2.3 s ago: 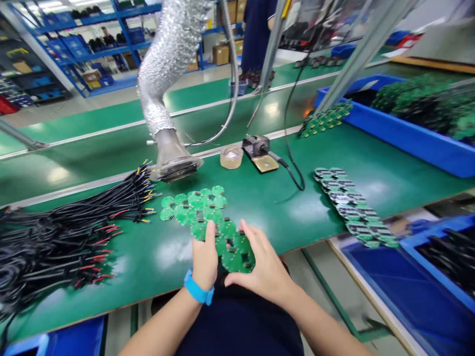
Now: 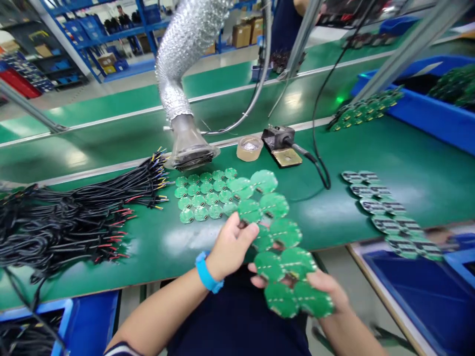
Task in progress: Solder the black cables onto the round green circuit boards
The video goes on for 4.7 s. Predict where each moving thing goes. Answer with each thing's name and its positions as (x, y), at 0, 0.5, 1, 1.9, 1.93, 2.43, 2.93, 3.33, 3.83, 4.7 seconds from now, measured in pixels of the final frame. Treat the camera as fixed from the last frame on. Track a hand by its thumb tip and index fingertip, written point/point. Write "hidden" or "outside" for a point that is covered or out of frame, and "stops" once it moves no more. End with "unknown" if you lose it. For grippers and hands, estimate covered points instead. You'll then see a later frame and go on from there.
strip of round green circuit boards: (261, 237) (229, 248) (183, 268) (213, 253) (212, 252) (221, 241) stops
strip of round green circuit boards: (286, 233) (248, 247) (206, 231) (211, 227) (209, 229) (217, 224) (209, 229) stops
strip of round green circuit boards: (379, 216) (379, 216) (379, 216) (379, 216) (379, 216) (379, 216) (424, 206) (229, 253) (212, 254) (234, 247)
strip of round green circuit boards: (398, 214) (398, 214) (398, 214) (398, 214) (398, 214) (398, 214) (442, 208) (245, 247) (229, 248) (278, 184)
left hand: (254, 220)/(255, 212) (229, 218)/(233, 226) (169, 251)/(177, 248) (204, 276)/(189, 235) (205, 278)/(192, 236) (208, 253)/(199, 226) (206, 253)/(194, 227) (234, 235)/(235, 227) (218, 230)/(221, 240) (237, 251)/(237, 234)
right hand: (315, 268)/(268, 249) (244, 227)/(237, 234) (209, 239)/(228, 233) (245, 253)/(245, 225) (244, 253)/(245, 222) unknown

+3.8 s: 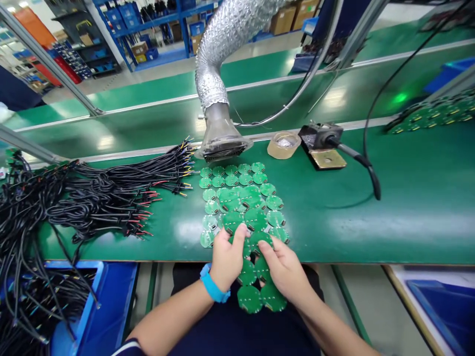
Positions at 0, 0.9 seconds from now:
strip of round green circuit boards: (240, 245) (263, 242)
strip of round green circuit boards: (260, 242) (319, 184)
left hand: (246, 223)/(247, 234) (266, 247)/(265, 230)
right hand: (257, 239)/(250, 243) (281, 236)/(276, 215)

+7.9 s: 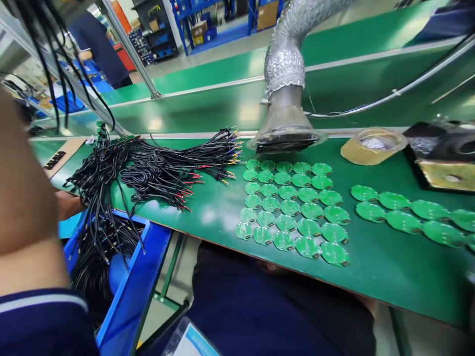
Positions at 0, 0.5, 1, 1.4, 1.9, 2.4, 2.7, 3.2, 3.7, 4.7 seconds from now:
soldering iron: hidden hidden hidden (311, 271) (294, 293) (286, 294) (280, 297) (283, 295) (274, 292) (288, 282)

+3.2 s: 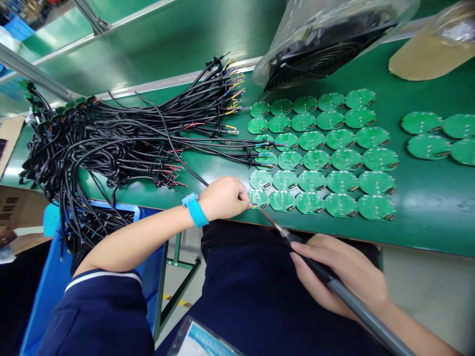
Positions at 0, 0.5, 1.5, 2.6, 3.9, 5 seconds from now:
soldering iron: (330, 279) (315, 274) (342, 265) (344, 227) (424, 257) (363, 285)
black cable: (172, 146) (172, 146) (172, 147) (173, 146) (183, 140) (183, 140)
black cable: (189, 147) (189, 147) (189, 147) (189, 147) (203, 141) (200, 155)
left hand: (246, 203)/(245, 209) (248, 203)/(245, 209) (247, 199)/(244, 207) (249, 200)/(243, 206) (277, 172)/(278, 171) (274, 204)/(270, 211)
right hand: (295, 252)/(289, 245) (284, 247)/(279, 237) (298, 239)/(295, 231) (301, 219)/(300, 217) (357, 229)/(373, 227) (319, 253)/(318, 251)

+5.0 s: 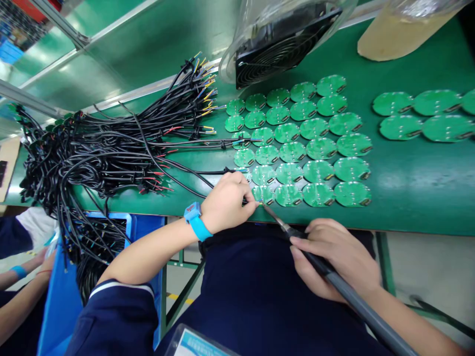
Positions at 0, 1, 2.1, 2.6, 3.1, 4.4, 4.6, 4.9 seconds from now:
soldering iron: (330, 274) (345, 271) (382, 250) (386, 247) (414, 265) (377, 280) (382, 282) (386, 282)
black cable: (171, 162) (173, 164) (169, 162) (170, 177) stops
black cable: (178, 148) (178, 148) (178, 148) (178, 148) (171, 153) (178, 162) stops
left hand: (254, 201)/(251, 208) (256, 200)/(248, 205) (256, 194)/(246, 202) (242, 176)/(241, 176) (238, 160)/(244, 157) (283, 199)/(280, 205) stops
right hand: (294, 245)/(290, 244) (299, 239)/(294, 234) (330, 225)/(336, 222) (335, 225)/(343, 218) (353, 235)/(364, 233) (330, 248)/(328, 248) (335, 249)/(334, 248) (336, 249)/(337, 248)

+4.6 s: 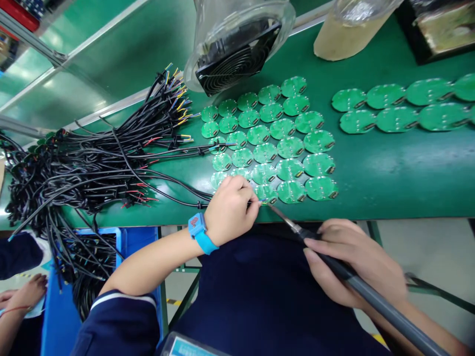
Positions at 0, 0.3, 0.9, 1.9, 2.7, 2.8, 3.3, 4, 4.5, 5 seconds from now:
soldering iron: (343, 273) (346, 273) (353, 274) (345, 270) (339, 264) (359, 263) (374, 255) (409, 277) (396, 282) (377, 280)
black cable: (163, 157) (163, 157) (163, 157) (163, 157) (163, 157) (163, 157) (146, 159) (170, 166) (180, 164) (181, 163)
left hand: (259, 201)/(257, 207) (259, 201)/(257, 207) (258, 200)/(257, 207) (260, 198)/(252, 204) (259, 197)/(250, 201) (259, 196)/(250, 202) (214, 152)/(210, 149) (271, 199)/(276, 195) (287, 198)/(284, 201) (286, 197)/(280, 201)
right hand: (306, 245)/(302, 244) (306, 244)/(303, 245) (308, 246)/(307, 245) (301, 239)/(296, 236) (299, 235)/(295, 233) (312, 233)/(312, 232) (327, 227)/(333, 229) (349, 240)/(359, 245) (345, 248)/(348, 251) (334, 245)/(333, 247)

